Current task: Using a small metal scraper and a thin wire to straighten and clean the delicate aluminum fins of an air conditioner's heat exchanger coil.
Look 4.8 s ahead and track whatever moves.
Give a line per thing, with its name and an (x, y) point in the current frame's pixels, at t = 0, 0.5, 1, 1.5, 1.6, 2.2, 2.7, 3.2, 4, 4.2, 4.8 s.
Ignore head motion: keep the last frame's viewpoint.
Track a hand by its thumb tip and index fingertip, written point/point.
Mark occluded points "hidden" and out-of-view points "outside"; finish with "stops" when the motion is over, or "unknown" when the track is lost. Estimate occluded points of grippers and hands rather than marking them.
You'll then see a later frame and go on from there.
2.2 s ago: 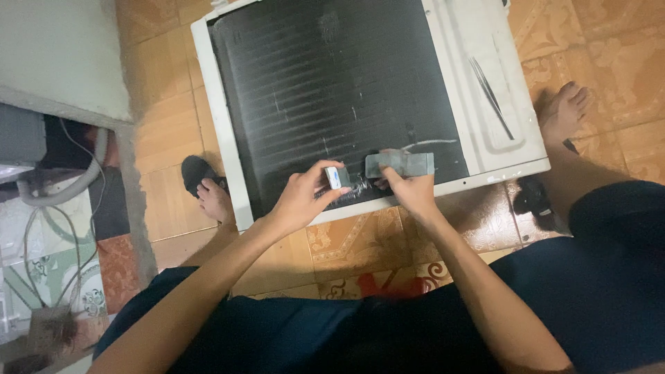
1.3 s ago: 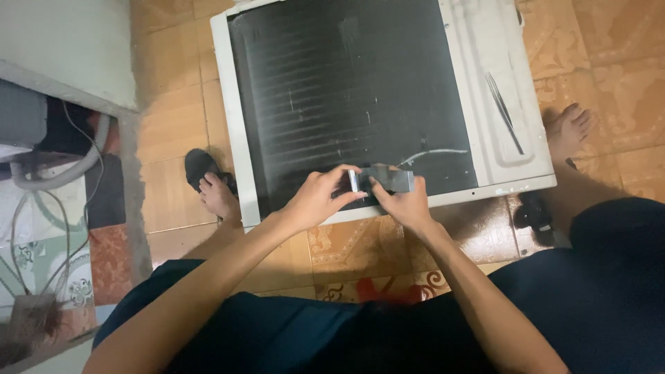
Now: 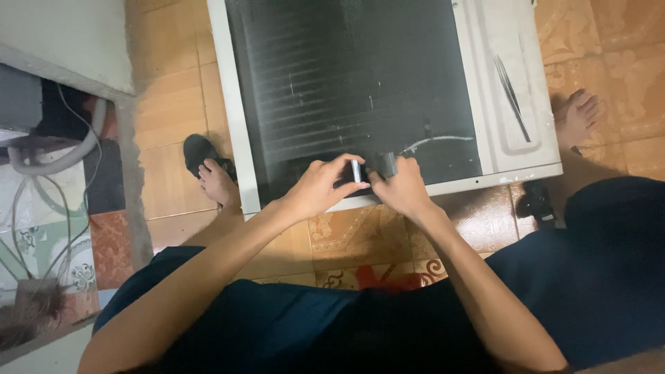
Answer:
plain gray metal scraper: (383, 165) (391, 171) (397, 168) (389, 167) (385, 165) (399, 162) (390, 166) (387, 162) (400, 162) (393, 168) (394, 170)
right hand: (373, 172)/(386, 185) (379, 173)/(380, 184) (381, 170)/(380, 173) (376, 170)/(381, 180) (372, 168)/(381, 182) (381, 162)/(378, 167) (376, 170)/(381, 178) (377, 167)/(381, 179) (386, 164)/(389, 172) (381, 170)/(386, 178) (382, 174)/(390, 181)

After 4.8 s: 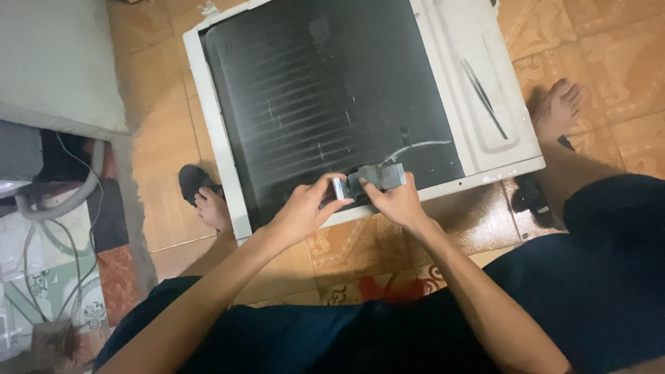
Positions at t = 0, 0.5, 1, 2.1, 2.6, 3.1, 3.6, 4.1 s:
metal scraper with white label: (340, 188) (341, 187) (342, 197) (346, 187) (309, 175) (298, 194) (322, 195) (335, 194)
plain gray metal scraper: (377, 180) (376, 176) (374, 179) (382, 175) (410, 165) (422, 161) (418, 163) (397, 176)
left hand: (345, 202)/(344, 176) (345, 204)/(344, 178) (346, 210)/(346, 184) (347, 204)/(349, 174) (312, 181)/(311, 162) (321, 193)/(302, 180) (347, 199)/(323, 187) (352, 199)/(336, 184)
right hand: (366, 185)/(374, 191) (366, 185)/(373, 191) (361, 184)/(374, 192) (365, 185)/(368, 183) (386, 163)/(388, 156) (399, 158)/(403, 145) (396, 165)/(400, 147) (371, 181)/(375, 165)

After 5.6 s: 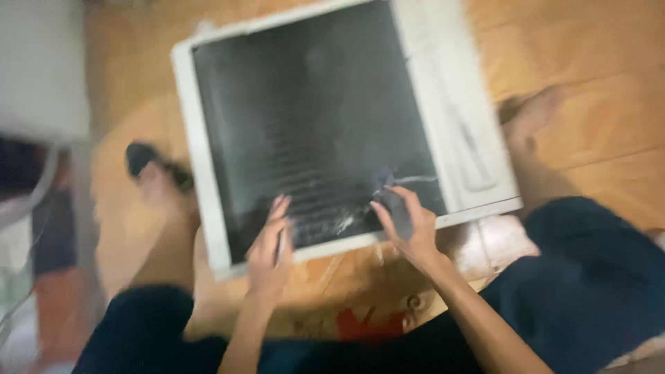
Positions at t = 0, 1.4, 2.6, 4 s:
metal scraper with white label: (282, 241) (260, 204) stops
plain gray metal scraper: (396, 211) (414, 163) stops
long thin metal tweezers: (469, 143) (360, 301) (374, 267) (371, 271)
left hand: (293, 224)/(296, 222) (355, 286)/(364, 282) (368, 256)/(369, 261) (359, 250)/(368, 249)
right hand: (375, 205)/(388, 186) (352, 343)/(359, 307) (372, 273)/(378, 265) (369, 276)/(373, 267)

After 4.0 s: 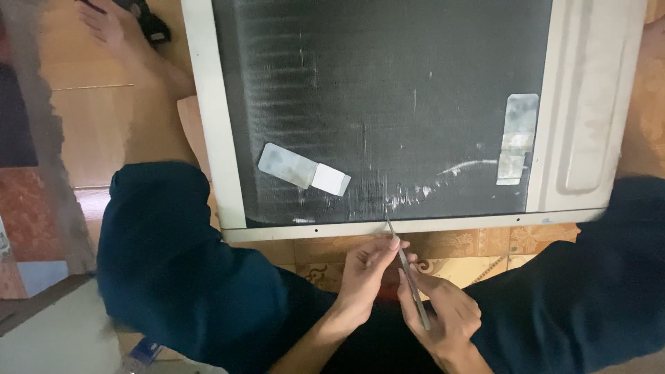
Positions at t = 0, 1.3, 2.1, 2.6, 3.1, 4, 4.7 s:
metal scraper with white label: (304, 170) (304, 170) (304, 170) (318, 209) (255, 191) (339, 288) (384, 253)
plain gray metal scraper: (517, 139) (517, 139) (517, 139) (517, 139) (540, 163) (524, 192) (532, 257)
long thin metal tweezers: (408, 274) (412, 274) (430, 312) (643, 180) outside stops
left hand: (395, 246)/(405, 244) (403, 255)/(406, 244) (395, 272)/(401, 263) (349, 235)/(294, 189) (244, 202)/(241, 184) (349, 232)/(352, 227) (372, 218)/(378, 213)
right hand: (405, 281)/(415, 272) (405, 275)/(415, 283) (401, 307)/(408, 290) (582, 209)/(594, 200) (493, 196)/(524, 200) (541, 193)/(537, 199) (486, 241)/(499, 241)

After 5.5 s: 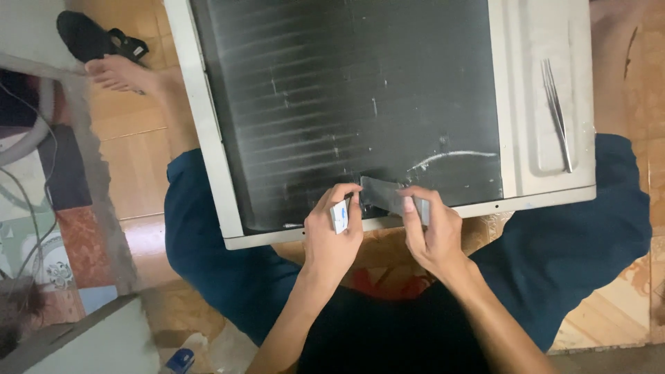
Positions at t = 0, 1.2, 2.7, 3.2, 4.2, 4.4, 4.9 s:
metal scraper with white label: (342, 213) (344, 214) (342, 217) (324, 217) (320, 211) (333, 206) (338, 204)
plain gray metal scraper: (395, 199) (385, 194) (413, 196) (448, 190) (439, 199) stops
left hand: (357, 201)/(360, 187) (355, 200)/(361, 194) (353, 198)/(352, 190) (345, 199)/(348, 186) (340, 196)/(324, 196) (355, 195)/(335, 199) (367, 195)/(346, 195)
right hand: (411, 201)/(401, 195) (372, 192)/(370, 179) (402, 199)/(395, 181) (430, 189)/(441, 169) (409, 208)/(429, 181) (402, 208)/(424, 182) (400, 208)/(421, 179)

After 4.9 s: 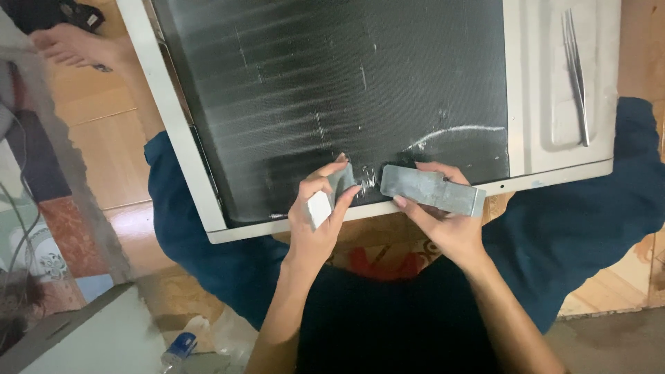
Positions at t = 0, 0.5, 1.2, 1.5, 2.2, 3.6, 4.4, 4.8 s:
metal scraper with white label: (328, 197) (347, 202) (352, 204) (348, 202) (358, 205) (350, 198) (352, 202) (343, 208)
plain gray metal scraper: (432, 191) (426, 193) (398, 187) (390, 195) (398, 193) (417, 188) stops
left hand: (359, 189)/(336, 191) (378, 204)/(353, 188) (379, 213)/(349, 189) (380, 203)/(349, 183) (364, 215)/(358, 180) (359, 204)/(353, 171) (364, 208)/(357, 176) (362, 210)/(345, 181)
right hand: (395, 201)/(419, 169) (389, 205)/(411, 173) (379, 194)/(382, 162) (373, 198)/(369, 168) (382, 187)/(367, 173) (399, 184)/(390, 174) (404, 183)/(394, 173) (399, 181)/(391, 169)

